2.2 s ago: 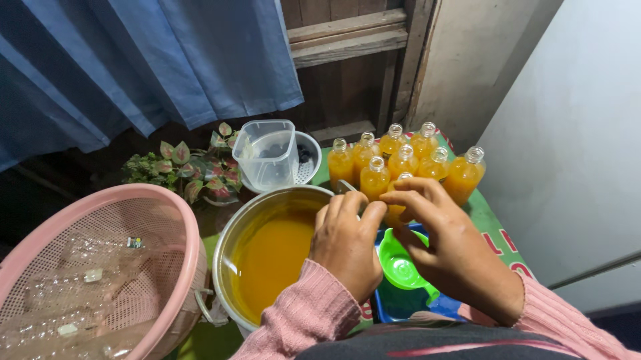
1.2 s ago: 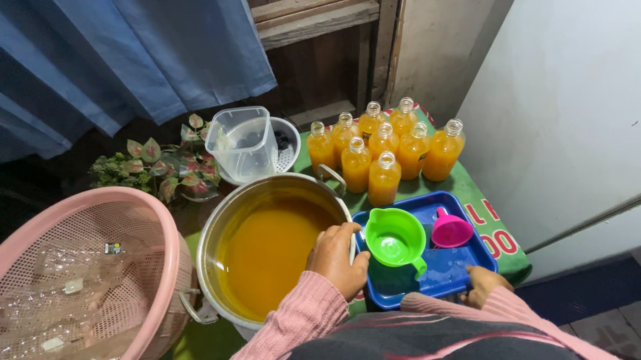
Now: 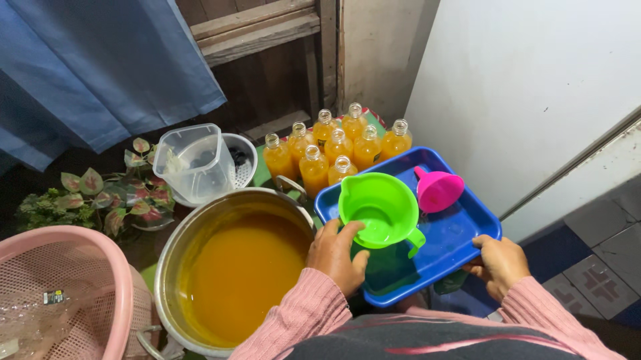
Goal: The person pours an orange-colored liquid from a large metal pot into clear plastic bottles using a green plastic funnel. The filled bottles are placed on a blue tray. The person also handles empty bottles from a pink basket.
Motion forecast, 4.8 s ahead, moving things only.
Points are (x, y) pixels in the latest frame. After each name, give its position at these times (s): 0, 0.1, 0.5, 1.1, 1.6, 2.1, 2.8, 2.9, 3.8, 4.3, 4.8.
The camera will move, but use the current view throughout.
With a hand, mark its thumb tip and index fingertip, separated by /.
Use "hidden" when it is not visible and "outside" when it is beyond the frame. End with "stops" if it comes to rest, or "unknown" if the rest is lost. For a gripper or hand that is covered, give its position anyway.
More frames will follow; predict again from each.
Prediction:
blue plastic tray: (411, 228) (409, 229) (413, 259) (400, 265) (392, 255) (414, 266) stops
green plastic measuring cup: (379, 211) (379, 213) (381, 243) (364, 265) (353, 249) (501, 278) stops
pink plastic funnel: (439, 190) (439, 191) (437, 228) (416, 242) (407, 229) (415, 232) (445, 242) stops
left hand: (365, 256)/(361, 226) (364, 252)/(359, 228) (372, 296)/(364, 255) (364, 308)/(356, 270) (362, 303)/(354, 270) (307, 236)/(269, 194) (304, 228)/(253, 176) (304, 228)/(255, 176) (280, 248)/(262, 197) (286, 251)/(280, 249) (255, 246)/(243, 225)
right hand: (477, 238)/(471, 240) (476, 242)/(471, 244) (473, 273)/(470, 278) (449, 284)/(448, 295) (436, 268)/(438, 279) (364, 206)/(383, 161) (318, 222)/(326, 161) (318, 220)/(325, 160) (294, 243)/(289, 192) (296, 280)/(280, 260) (288, 275)/(271, 234)

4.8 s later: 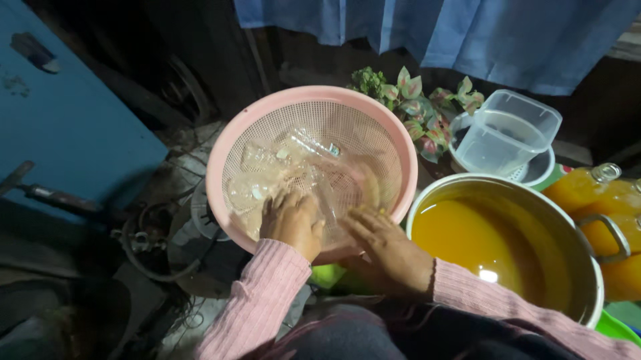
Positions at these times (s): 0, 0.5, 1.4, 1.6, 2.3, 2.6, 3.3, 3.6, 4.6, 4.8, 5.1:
clear plastic bottle: hidden (341, 221) (348, 201) (346, 205) (321, 163) (319, 174) (322, 189) (304, 202) (292, 216) (296, 223) (294, 228)
left hand: (321, 223)/(313, 201) (322, 219)/(307, 169) (338, 240)/(336, 219) (344, 223)/(336, 210) (306, 154)/(287, 165) (334, 184)/(305, 156) (342, 219)/(306, 173) (329, 230)/(293, 186) (318, 224)/(276, 174) (319, 229)/(284, 186) (316, 236)/(287, 187)
right hand: (346, 259)/(339, 216) (353, 218)/(365, 168) (345, 253)/(351, 209) (347, 243)/(351, 200) (341, 218)/(359, 159) (336, 232)/(350, 173) (332, 236)/(332, 197) (322, 247)/(310, 205) (398, 211)/(405, 198) (398, 213)/(406, 199) (428, 227)/(440, 205)

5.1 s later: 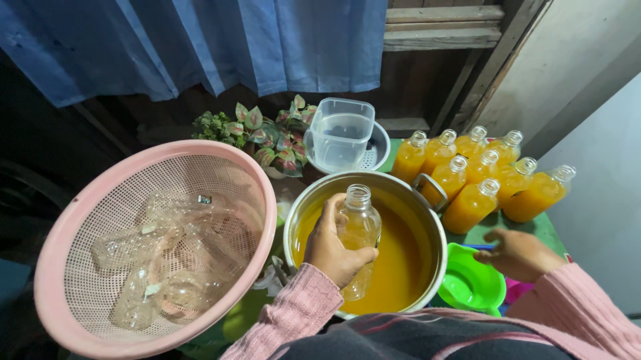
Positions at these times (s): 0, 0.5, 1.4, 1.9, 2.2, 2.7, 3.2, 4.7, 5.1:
green plastic measuring cup: (471, 280) (463, 278) (475, 235) (357, 223) (338, 236) (335, 243) (340, 250) (377, 183) (379, 192)
clear plastic bottle: (356, 242) (356, 245) (346, 244) (308, 223) (301, 219) (293, 221) (294, 222) (331, 227) (333, 230)
left hand: (374, 252)/(347, 200) (374, 253)/(346, 204) (365, 249)/(333, 205) (327, 233)/(291, 198) (322, 230)/(286, 196) (316, 232)/(276, 198) (318, 233)/(278, 198) (346, 250)/(314, 210) (347, 254)/(316, 211)
right hand: (475, 257)/(487, 235) (478, 300)/(482, 296) (515, 216)/(511, 215) (389, 229)/(386, 200) (372, 241)/(363, 205) (370, 250)/(361, 233) (371, 254)/(367, 235) (460, 142)/(449, 138) (453, 152)/(449, 146)

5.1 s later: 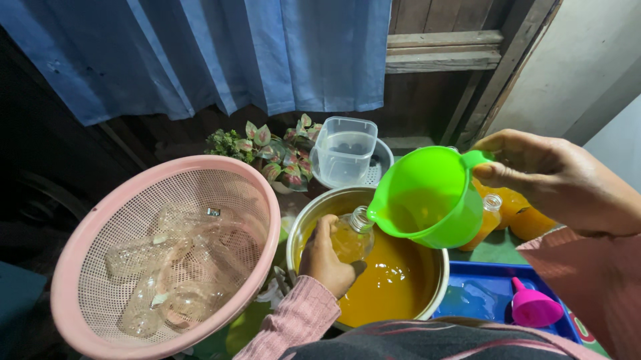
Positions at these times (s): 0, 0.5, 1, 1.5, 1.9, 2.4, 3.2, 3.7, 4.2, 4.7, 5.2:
green plastic measuring cup: (428, 198) (427, 199) (431, 200) (434, 201) (436, 201) (436, 203) (437, 206) (438, 205) (440, 206) (441, 207) (422, 202)
clear plastic bottle: (351, 240) (352, 241) (354, 243) (357, 244) (358, 244) (358, 245) (360, 247) (360, 248) (360, 249) (360, 249) (350, 240)
left hand: (364, 265)/(335, 220) (364, 265)/(338, 220) (363, 268)/(339, 221) (365, 269)/(342, 222) (366, 270)/(345, 224) (365, 269)/(345, 223) (365, 270)/(346, 226) (365, 270)/(347, 227) (364, 272)/(347, 227) (364, 272)/(347, 227) (365, 257)/(339, 217)
right hand: (479, 169)/(474, 163) (479, 175)/(477, 164) (483, 179)/(472, 164) (478, 180)/(475, 161) (483, 180)/(477, 159) (478, 181)/(475, 161) (477, 183)/(472, 162) (482, 184)/(473, 161) (477, 186)/(472, 165) (477, 186)/(471, 164) (486, 174)/(472, 174)

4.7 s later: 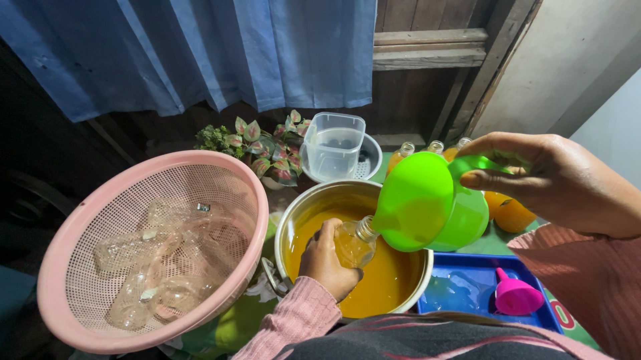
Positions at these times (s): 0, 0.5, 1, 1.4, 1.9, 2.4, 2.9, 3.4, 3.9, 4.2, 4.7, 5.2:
green plastic measuring cup: (431, 202) (413, 198) (366, 194) (337, 200) (343, 192) (364, 195) (334, 186) (340, 192) (333, 195) (331, 191) (328, 185) (313, 189)
clear plastic bottle: (353, 245) (343, 236) (371, 245) (377, 247) (367, 239) (364, 263) (397, 240) (404, 239) (391, 247) (389, 248) (385, 248) (396, 232)
left hand: (356, 268)/(340, 223) (357, 253)/(332, 214) (384, 262)/(368, 205) (382, 263)/(375, 206) (377, 243)/(369, 204) (328, 186)/(346, 187) (332, 220)/(318, 204) (297, 214)/(312, 204) (300, 197)/(302, 192) (294, 189)/(279, 175) (286, 182)/(274, 169) (270, 171)/(264, 151)
right hand: (465, 180)/(460, 159) (475, 169)/(462, 169) (410, 199)/(409, 196) (384, 213)/(378, 205) (390, 233)/(366, 197) (373, 273)/(352, 217) (404, 252)/(391, 203) (432, 248)/(390, 193) (410, 262)/(384, 201) (410, 267)/(381, 201) (404, 261)/(382, 198) (397, 237)/(398, 196)

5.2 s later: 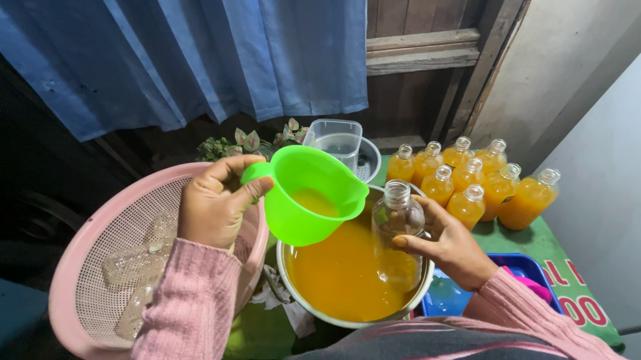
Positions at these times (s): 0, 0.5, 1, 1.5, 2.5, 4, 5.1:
clear plastic bottle: (398, 235) (390, 236) (388, 239) (388, 240) (388, 243) stops
left hand: (269, 181)/(263, 161) (281, 177)/(277, 156) (295, 178)/(293, 155) (302, 178)/(300, 157) (307, 178)/(310, 155) (316, 178)/(319, 154) (321, 180)/(324, 156)
right hand: (399, 240)/(399, 200) (384, 251)/(390, 207) (382, 256)/(390, 210) (380, 258)/(388, 210) (379, 262)/(388, 214) stops

